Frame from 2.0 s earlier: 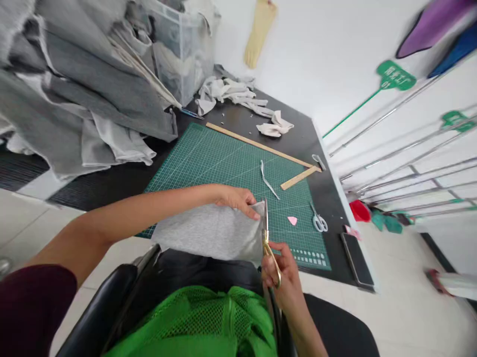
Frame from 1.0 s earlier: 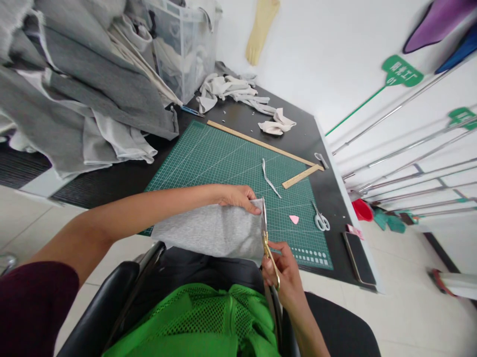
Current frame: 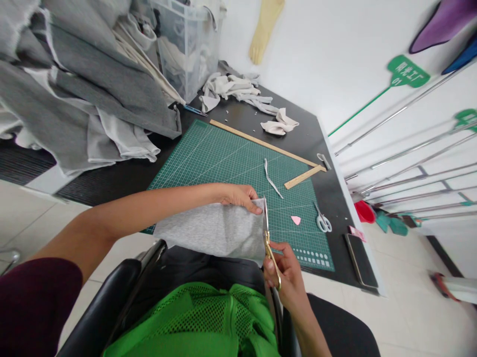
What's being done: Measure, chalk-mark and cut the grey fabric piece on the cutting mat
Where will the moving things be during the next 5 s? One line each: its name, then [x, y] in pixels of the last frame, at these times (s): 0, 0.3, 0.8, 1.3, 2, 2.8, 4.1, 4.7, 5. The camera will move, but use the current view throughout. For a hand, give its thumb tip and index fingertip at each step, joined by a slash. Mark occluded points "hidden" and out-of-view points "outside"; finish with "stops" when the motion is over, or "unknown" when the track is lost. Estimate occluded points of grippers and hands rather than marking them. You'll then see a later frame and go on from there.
right hand: [267, 259]/[269, 250] [267, 260]/[268, 250] [265, 258]/[267, 250] [267, 254]/[269, 247] [267, 253]/[268, 246] [270, 256]/[270, 248] [270, 253]/[270, 245] [270, 253]/[270, 244] [271, 249]/[270, 241]

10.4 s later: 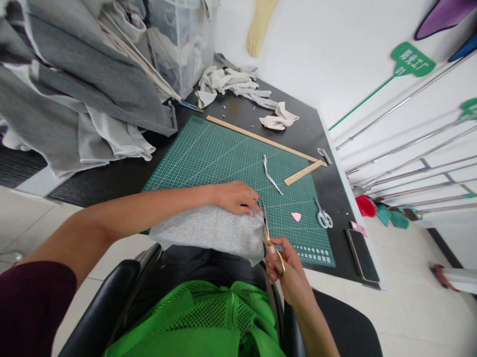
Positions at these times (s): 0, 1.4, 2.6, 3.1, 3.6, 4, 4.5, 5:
left hand: [253, 215]/[258, 216] [257, 210]/[265, 205] [256, 215]/[252, 215] stops

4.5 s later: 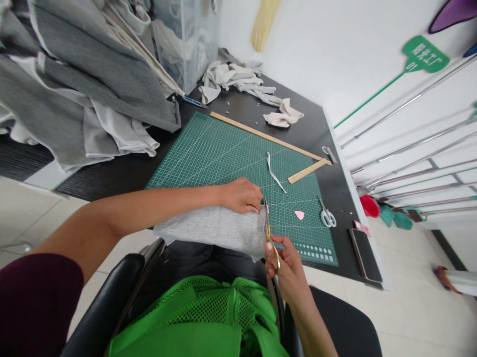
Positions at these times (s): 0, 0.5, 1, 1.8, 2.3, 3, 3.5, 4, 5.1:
grey fabric piece: [215, 227] [215, 227] [214, 228] [215, 228] [217, 227] [228, 199] [262, 198] [264, 188] [265, 189]
gold-handled tailor scissors: [268, 234] [268, 234] [269, 229] [269, 225] [273, 231] [262, 246] [291, 258] [263, 287] [257, 271]
left hand: [258, 211]/[256, 212] [259, 211]/[256, 212] [259, 211]/[256, 212] [259, 211]/[256, 212] [257, 207]/[254, 208] [237, 161]/[230, 158] [250, 209]/[257, 184] [248, 202]/[258, 176] [243, 213]/[254, 198]
right hand: [267, 243]/[270, 242] [268, 242]/[271, 242] [269, 238]/[271, 237] [272, 231]/[272, 233] [278, 238]/[276, 237] [273, 254]/[262, 253] [299, 268]/[284, 251] [270, 314]/[252, 291] [260, 283]/[253, 274]

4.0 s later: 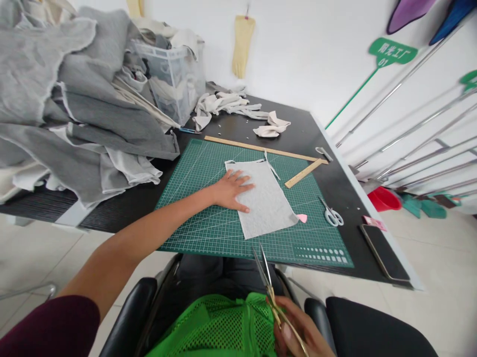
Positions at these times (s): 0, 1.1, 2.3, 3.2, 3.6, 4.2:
grey fabric piece: [261, 197] [261, 197] [263, 204] [261, 206] stops
gold-handled tailor scissors: [272, 297] [263, 280] [266, 284] [261, 281] [263, 280] [260, 277]
left hand: [248, 213]/[254, 186] [244, 224]/[252, 208] [242, 252]/[250, 247] [248, 256]/[251, 250] [249, 256]/[252, 250] [245, 256]/[250, 251]
right hand: [280, 325]/[263, 304] [266, 292]/[261, 285] [272, 301]/[263, 293] [265, 298]/[260, 290] [270, 294]/[257, 287] [261, 294]/[254, 278]

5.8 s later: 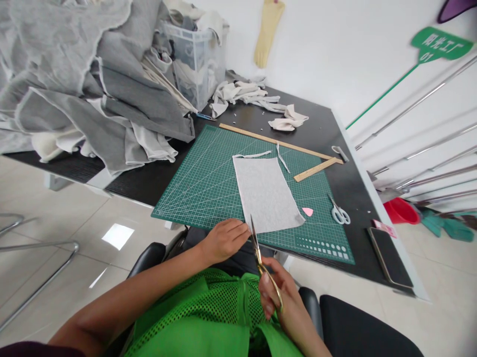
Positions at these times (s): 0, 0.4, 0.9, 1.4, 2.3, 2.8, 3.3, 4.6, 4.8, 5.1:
gold-handled tailor scissors: [259, 259] [258, 255] [257, 256] [257, 261] [257, 261] [256, 258] [255, 256] [254, 257] [254, 254] [253, 252]
right hand: [262, 273]/[255, 262] [259, 267]/[255, 259] [259, 269]/[254, 261] [259, 274]/[254, 264] [258, 277]/[253, 265] [258, 272]/[253, 263] [254, 268]/[252, 261] [255, 270]/[251, 260] [255, 265]/[251, 259] [253, 262]/[251, 257]

